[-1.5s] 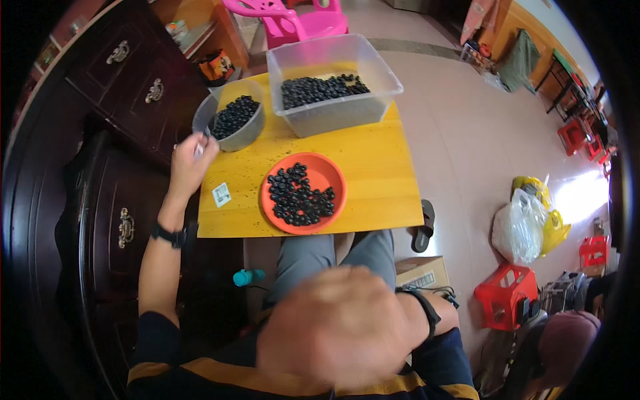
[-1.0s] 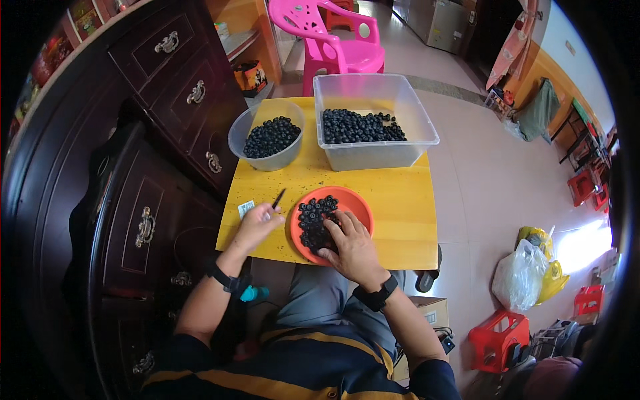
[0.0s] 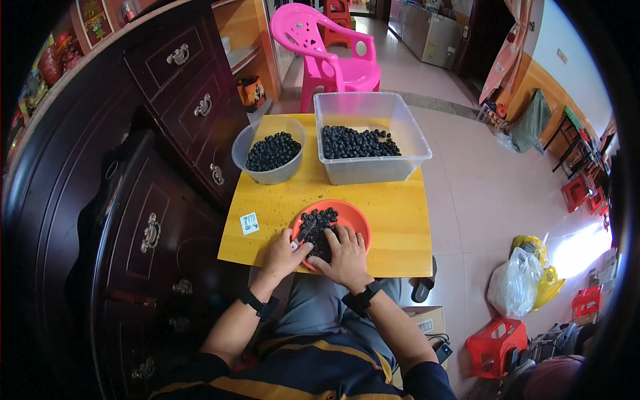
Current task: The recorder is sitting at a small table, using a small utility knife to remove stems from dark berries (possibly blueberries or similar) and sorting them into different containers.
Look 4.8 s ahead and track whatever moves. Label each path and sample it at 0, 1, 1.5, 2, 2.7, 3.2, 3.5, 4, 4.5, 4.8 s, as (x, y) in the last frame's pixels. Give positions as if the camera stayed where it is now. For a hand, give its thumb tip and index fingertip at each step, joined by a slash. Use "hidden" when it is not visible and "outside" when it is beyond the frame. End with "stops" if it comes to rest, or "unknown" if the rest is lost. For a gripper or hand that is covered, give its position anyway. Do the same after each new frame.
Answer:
small utility knife: (299, 241) (296, 249) (296, 248) (296, 250) (299, 247) (287, 249) (261, 286) (248, 313) (255, 321) (270, 328)
handful of dark berries: hidden hidden hidden hidden hidden hidden hidden hidden (339, 219) (369, 228)
left hand: (309, 247)/(293, 239) (308, 254)/(292, 250) (309, 255)/(293, 252) (309, 257)/(292, 254) (309, 257)/(293, 255) (291, 264)/(281, 251) (268, 298)/(264, 294) (259, 326)/(255, 325) (263, 331)/(258, 331) (277, 339)/(273, 338)
right hand: (313, 258)/(330, 229) (321, 253)/(329, 233) (325, 243)/(334, 236) (323, 241)/(333, 237) (324, 234)/(334, 233) (329, 229)/(338, 228) (327, 231)/(335, 229) (324, 226)/(332, 224) (331, 213)/(337, 215) (377, 201)/(367, 206)

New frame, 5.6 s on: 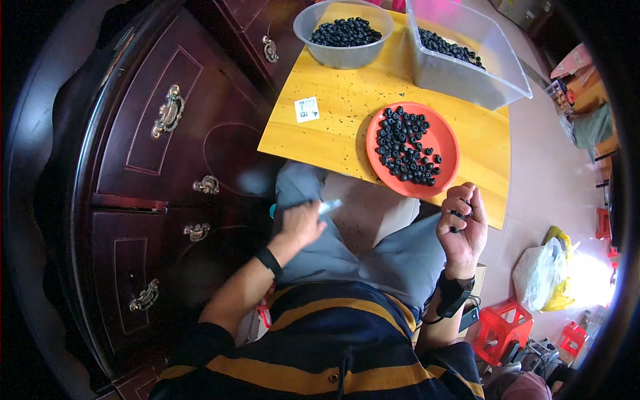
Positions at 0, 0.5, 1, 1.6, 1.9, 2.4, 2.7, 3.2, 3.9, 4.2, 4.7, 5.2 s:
small utility knife: (328, 207) (301, 179) hidden hidden hidden (366, 246) (374, 248) (376, 251) (358, 230) (362, 247) (357, 232) (364, 239)
handful of dark berries: (458, 214) (458, 226) (457, 225) (454, 232) (435, 238) (379, 253) (378, 247) (379, 246) (373, 257) stops
left hand: (324, 222)/(315, 206) (299, 186)/(293, 183) (328, 243)/(331, 240) (304, 215)/(305, 208) (329, 249)/(332, 241) (368, 259)/(361, 245) (371, 259)/(366, 243) (371, 256)/(369, 245) (364, 244)/(366, 235) (364, 246)/(363, 242) (362, 245)/(351, 240) (367, 251)/(352, 245)
right hand: (479, 193)/(476, 187) (479, 202)/(475, 198) (477, 201)/(471, 197) (472, 210)/(466, 207) (451, 210)/(444, 210) (395, 227)/(376, 223) (388, 227)/(375, 226) (387, 228)/(379, 231) (377, 235)/(361, 233) (377, 236)/(369, 238) (381, 235)/(372, 235) (374, 239)/(372, 237)

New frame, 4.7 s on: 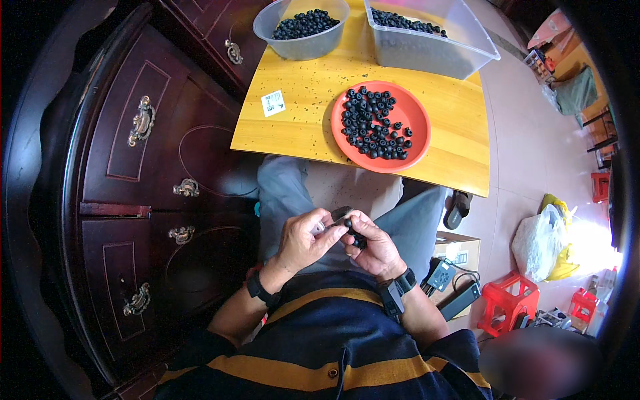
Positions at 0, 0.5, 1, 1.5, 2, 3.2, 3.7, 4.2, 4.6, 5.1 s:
small utility knife: (334, 216) (342, 222) (345, 225) (340, 216) (337, 220) (343, 226) (342, 215) (303, 225) (326, 216) (346, 214)
handful of dark berries: (357, 238) (357, 241) (358, 242) (358, 241) (357, 243) (345, 242) (349, 237) (324, 239) (340, 243) (357, 247)
left hand: (341, 228)/(329, 224) (347, 234)/(331, 230) (350, 236)/(330, 232) (346, 226)/(335, 224) (345, 230)/(338, 229) (335, 233)/(338, 219) (341, 226)/(335, 216) (316, 228)/(314, 224) (335, 230)/(331, 227) (353, 230)/(350, 231)
right hand: (359, 216)/(350, 218) (353, 221)/(351, 220) (353, 224)/(351, 221) (356, 218)/(351, 220) (352, 221)/(348, 224) (345, 226)/(334, 223) (345, 221)/(339, 219) (321, 221)/(314, 221) (338, 223)/(334, 225) (355, 227)/(352, 229)

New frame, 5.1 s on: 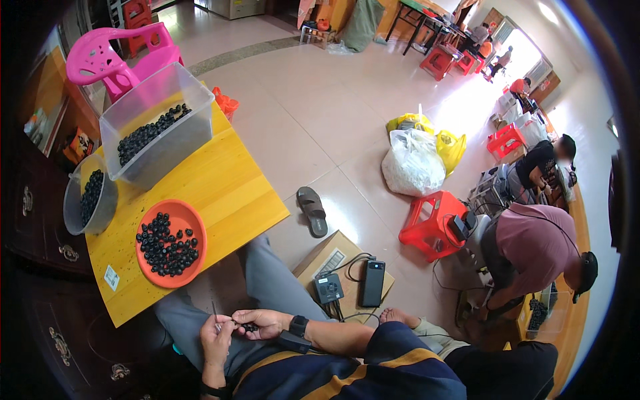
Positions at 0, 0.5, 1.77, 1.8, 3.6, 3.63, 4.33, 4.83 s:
handful of dark berries: (249, 327) (247, 326) (237, 318) (237, 319) (236, 317) (237, 318) (246, 311) (245, 313)
left hand: (230, 322)/(229, 323) (230, 324)/(229, 323) (221, 315)/(216, 319) (222, 314)/(216, 319) (217, 311)/(217, 316) (217, 311)/(217, 317) (229, 312)/(223, 315) (232, 312)/(226, 315)
right hand: (234, 316)/(233, 318) (233, 316)/(232, 318) (222, 307)/(221, 309) (222, 309)/(221, 311) (222, 308)/(220, 311) (221, 309)/(220, 312) (232, 300)/(228, 304) (232, 302)/(229, 304)

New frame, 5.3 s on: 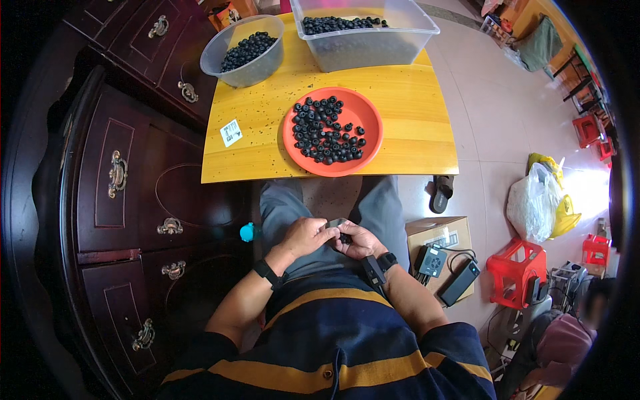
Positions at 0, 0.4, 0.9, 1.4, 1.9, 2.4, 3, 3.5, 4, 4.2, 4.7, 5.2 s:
small utility knife: (333, 224) (328, 218) (331, 223) (329, 222) (315, 229) (267, 148) (315, 222) (320, 218) (317, 218) (316, 215) (325, 230) (327, 230)
left hand: (336, 230)/(323, 235) (332, 229)/(318, 228) (337, 233)/(323, 229) (334, 234)/(322, 230) (310, 239)/(305, 231) (273, 167)/(265, 158) (318, 233)/(313, 227) (327, 233)/(317, 236) (328, 231)/(328, 234) (325, 229)/(324, 233) (333, 240)/(321, 238) (334, 238)/(318, 238)

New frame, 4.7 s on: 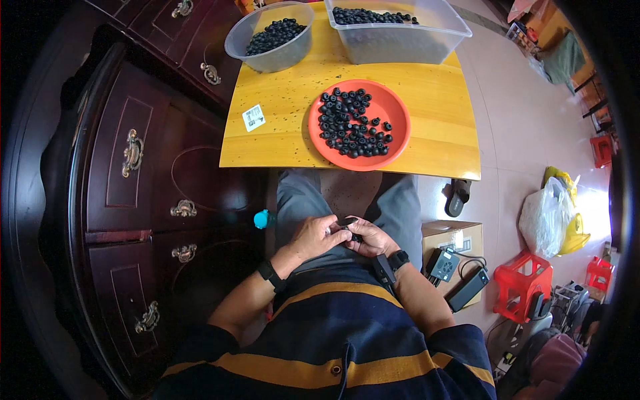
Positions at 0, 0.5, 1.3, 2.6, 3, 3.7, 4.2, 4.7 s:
small utility knife: (342, 223) (344, 223) (334, 229) (347, 225) (349, 221) (339, 206) (345, 219) (346, 219)
left hand: (349, 234)/(337, 231) (351, 233)/(334, 231) (330, 237)/(324, 225) (347, 234)/(338, 226) (346, 230)/(337, 226) (346, 220)/(344, 224) (348, 229)/(335, 226) (350, 228)/(334, 227)

